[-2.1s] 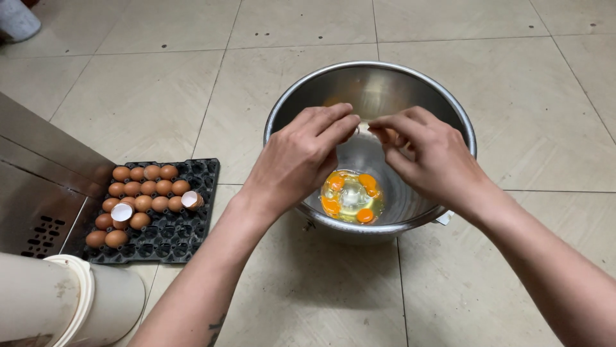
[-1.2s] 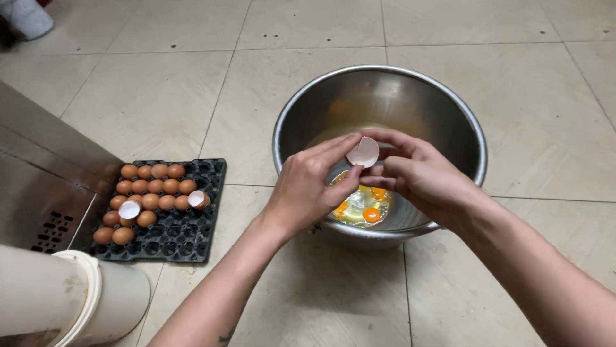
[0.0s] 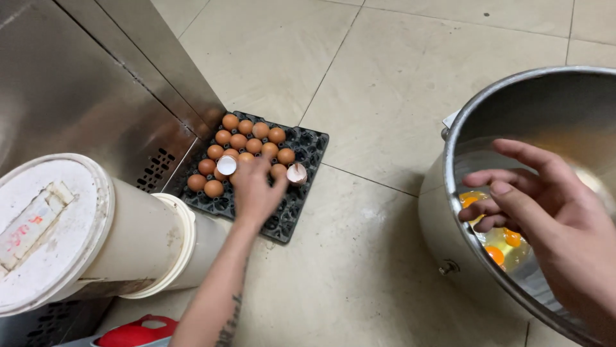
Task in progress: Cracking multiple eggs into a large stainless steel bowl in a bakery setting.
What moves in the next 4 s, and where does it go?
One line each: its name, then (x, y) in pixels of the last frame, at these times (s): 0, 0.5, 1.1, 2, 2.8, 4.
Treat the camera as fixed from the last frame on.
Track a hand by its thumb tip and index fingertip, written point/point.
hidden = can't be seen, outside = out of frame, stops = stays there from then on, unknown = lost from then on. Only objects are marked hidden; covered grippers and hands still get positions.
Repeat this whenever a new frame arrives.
cracked brown eggshell: (296, 173) (296, 173) (287, 178) (253, 198) hidden hidden
empty eggshell with white inside: (226, 167) (240, 153) (285, 172) (241, 196) hidden hidden
stacked brown eggshell halves: (297, 177) (297, 177) (288, 182) (263, 201) hidden hidden
left hand: (280, 172)/(270, 153) (253, 159)/(238, 141) (297, 189)/(271, 152) (274, 214)/(201, 164) unknown
right hand: (505, 187)/(501, 146) (517, 189)/(509, 151) (509, 193)/(500, 158) outside unknown

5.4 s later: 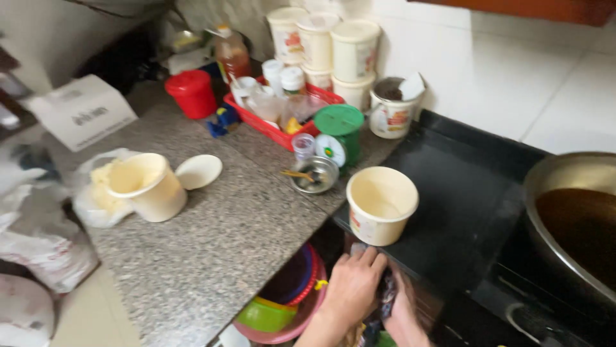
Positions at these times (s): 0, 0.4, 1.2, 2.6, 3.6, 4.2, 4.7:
purple patterned cloth: (383, 292) (377, 273) (433, 230) hidden hidden hidden hidden
left hand: (376, 278)/(378, 265) (345, 281)/(356, 263) (313, 298)/(314, 280) unknown
right hand: (395, 270)/(387, 260) (371, 250)/(361, 252) (432, 232)/(450, 222) unknown

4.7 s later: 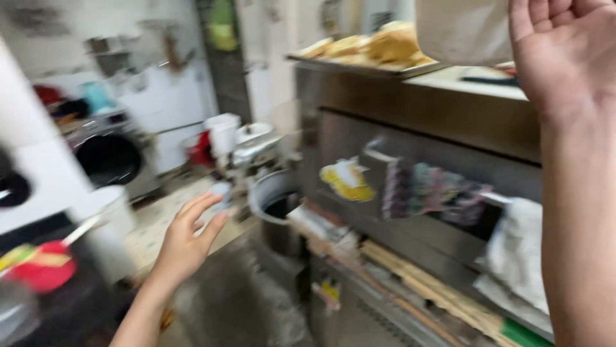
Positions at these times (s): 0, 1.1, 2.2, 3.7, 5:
wide white plastic tub: (465, 27) (337, 181) (389, 200) (284, 280) outside
left hand: (224, 218)/(222, 200) (258, 204)/(260, 201) (324, 176)/(328, 178) (296, 240)/(299, 248) outside
right hand: outside (365, 193)/(357, 195) (380, 217)/(385, 214) (234, 226)/(244, 231) outside

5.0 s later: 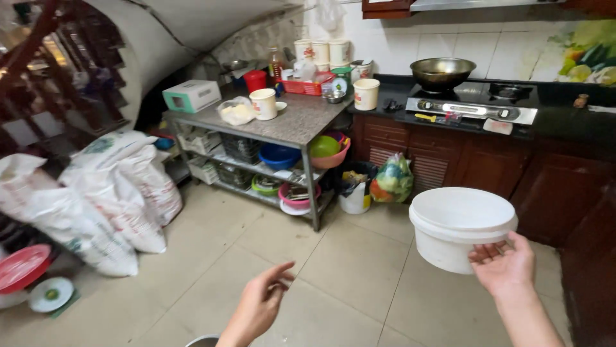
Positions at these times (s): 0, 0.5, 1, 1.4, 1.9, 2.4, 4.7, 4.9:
wide white plastic tub: (462, 227) (374, 143) (356, 113) (338, 96) (326, 84) (327, 83) (380, 112) (366, 87)
open cream tub with butter inside: (264, 103) (264, 103) (264, 103) (264, 103) (266, 98) (285, 96) (266, 87) (266, 87)
green kitchen scale: (341, 79) (341, 79) (341, 79) (341, 79) (341, 79) (341, 79) (321, 19) (305, 20)
right hand: (509, 231)/(495, 232) (404, 138)/(400, 147) (375, 111)/(372, 114) (355, 92)/(352, 96) (342, 81)/(339, 85) (337, 80)/(335, 84) (390, 116)/(388, 121) (371, 90)/(371, 96)

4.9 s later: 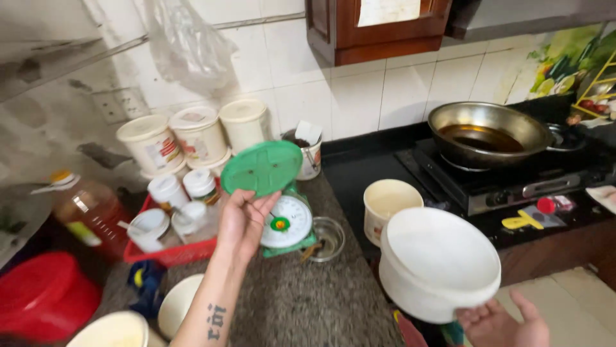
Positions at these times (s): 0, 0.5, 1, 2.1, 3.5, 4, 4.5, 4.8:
wide white plastic tub: (439, 263) (451, 314) (395, 291) (355, 302) outside outside outside outside
green kitchen scale: (272, 198) (318, 344) outside outside stops
left hand: (252, 199)/(255, 186) (305, 335)/(294, 311) (322, 344)/(305, 321) outside outside outside outside outside
right hand: (513, 296)/(476, 287) (539, 332)/(503, 325) (487, 297)/(447, 306) (416, 306)/(390, 318) outside outside outside outside

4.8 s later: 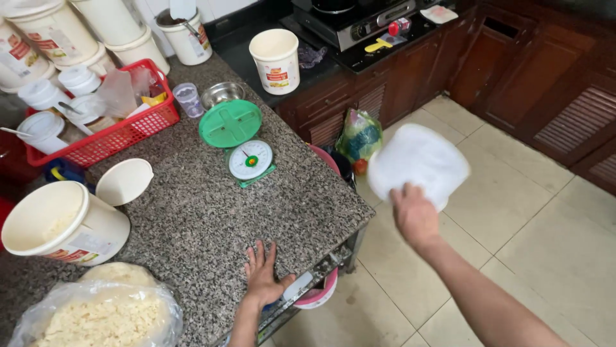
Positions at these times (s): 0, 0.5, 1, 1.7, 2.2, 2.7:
wide white plastic tub: (418, 167) (397, 187) (384, 104) (236, 82) (229, 88) (229, 84)
left hand: (292, 276)/(272, 242) (293, 279)/(273, 243) (292, 274)/(274, 243) (275, 241)/(272, 237) (274, 235)/(272, 229) (275, 234)/(273, 227)
right hand: (400, 203)/(394, 195) (395, 210)/(393, 205) (398, 111)/(409, 112) (268, 72)/(266, 81) (260, 76)/(258, 86) (285, 84)/(281, 93)

